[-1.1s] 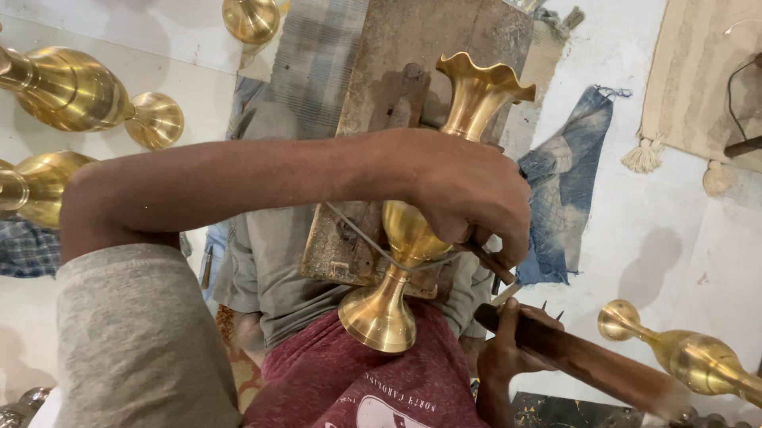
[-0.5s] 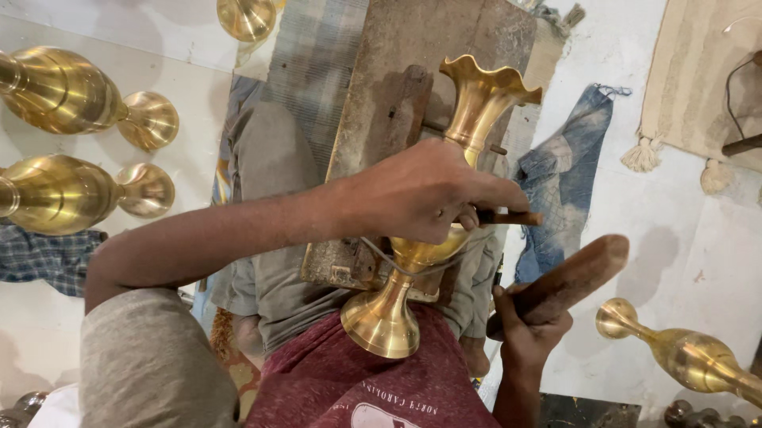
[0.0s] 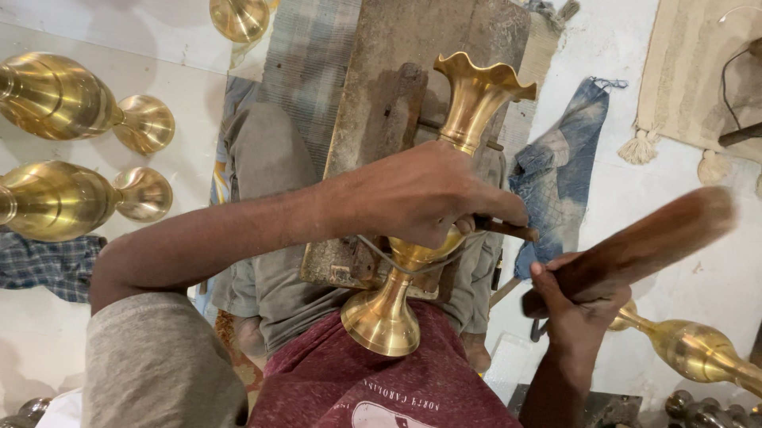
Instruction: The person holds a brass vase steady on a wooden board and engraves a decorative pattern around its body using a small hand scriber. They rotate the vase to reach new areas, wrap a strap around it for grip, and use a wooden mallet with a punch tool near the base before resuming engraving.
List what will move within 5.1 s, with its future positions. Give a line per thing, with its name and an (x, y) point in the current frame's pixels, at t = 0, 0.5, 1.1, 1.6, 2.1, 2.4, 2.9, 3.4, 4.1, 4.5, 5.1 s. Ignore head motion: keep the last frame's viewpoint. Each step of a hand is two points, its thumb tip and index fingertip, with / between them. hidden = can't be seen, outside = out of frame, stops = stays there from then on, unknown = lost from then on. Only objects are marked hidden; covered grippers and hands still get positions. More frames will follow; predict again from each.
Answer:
wooden mallet stick: (631, 252) (577, 308) (544, 389) (502, 327) (544, 290) (587, 312) (550, 273) (593, 255) (555, 259) (574, 258) (548, 253)
small metal engraving punch: (506, 228) (502, 247) (479, 277) (475, 283) (490, 242) (485, 239) (459, 225) (462, 223) (446, 222) (443, 229) (413, 187)
left hand: (468, 217)/(523, 222) (479, 225)/(509, 243) (460, 232)/(470, 259) (465, 255)/(484, 286) (458, 221)/(504, 238) (455, 224)/(504, 234) (453, 235)/(482, 215) (436, 243)/(467, 210) (427, 252)/(454, 208) (431, 254)/(449, 216) (411, 197)/(431, 178)
right hand: (536, 267)/(554, 267) (514, 296)/(526, 302) (498, 306)/(496, 317) (491, 310)/(501, 319) (496, 310)/(525, 294) (540, 328)/(571, 307) (564, 323)/(588, 278) (585, 302)/(631, 246) (590, 312)/(600, 247) (584, 315)/(615, 244) (586, 319)/(587, 241)

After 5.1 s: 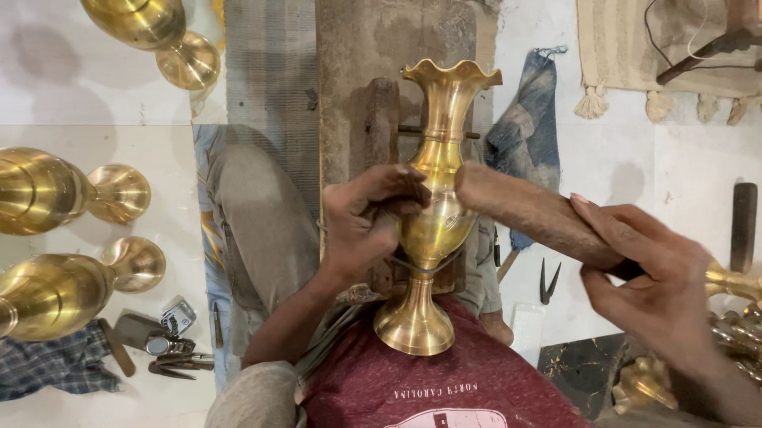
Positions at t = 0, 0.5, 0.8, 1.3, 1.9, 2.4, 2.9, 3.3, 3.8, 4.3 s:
wooden mallet stick: (545, 219) (510, 206) (557, 189) (599, 214) (537, 231) (583, 264) (540, 276) (546, 283) (531, 290) (552, 294)
small metal engraving punch: (411, 190) (467, 207) (468, 205) (479, 208) (476, 214) (483, 228) (483, 246) (486, 246) (478, 249) (430, 226)
left hand: (411, 200)/(427, 178) (433, 225)/(471, 188) (434, 218)/(471, 185) (451, 219)/(481, 197) (438, 221)/(486, 199) (443, 230)/(492, 221) (444, 238)/(490, 232) (446, 234)/(493, 233) (438, 240)/(489, 239) (417, 215)/(447, 214)
right hand: (594, 269)/(578, 200) (496, 261)/(523, 210) (537, 246)/(561, 199) (565, 251)/(583, 216) (550, 270)/(571, 230) (540, 281)/(567, 261) (537, 300)/(558, 286) (540, 302)/(565, 287) (537, 315)/(570, 296) (545, 308)/(581, 294)

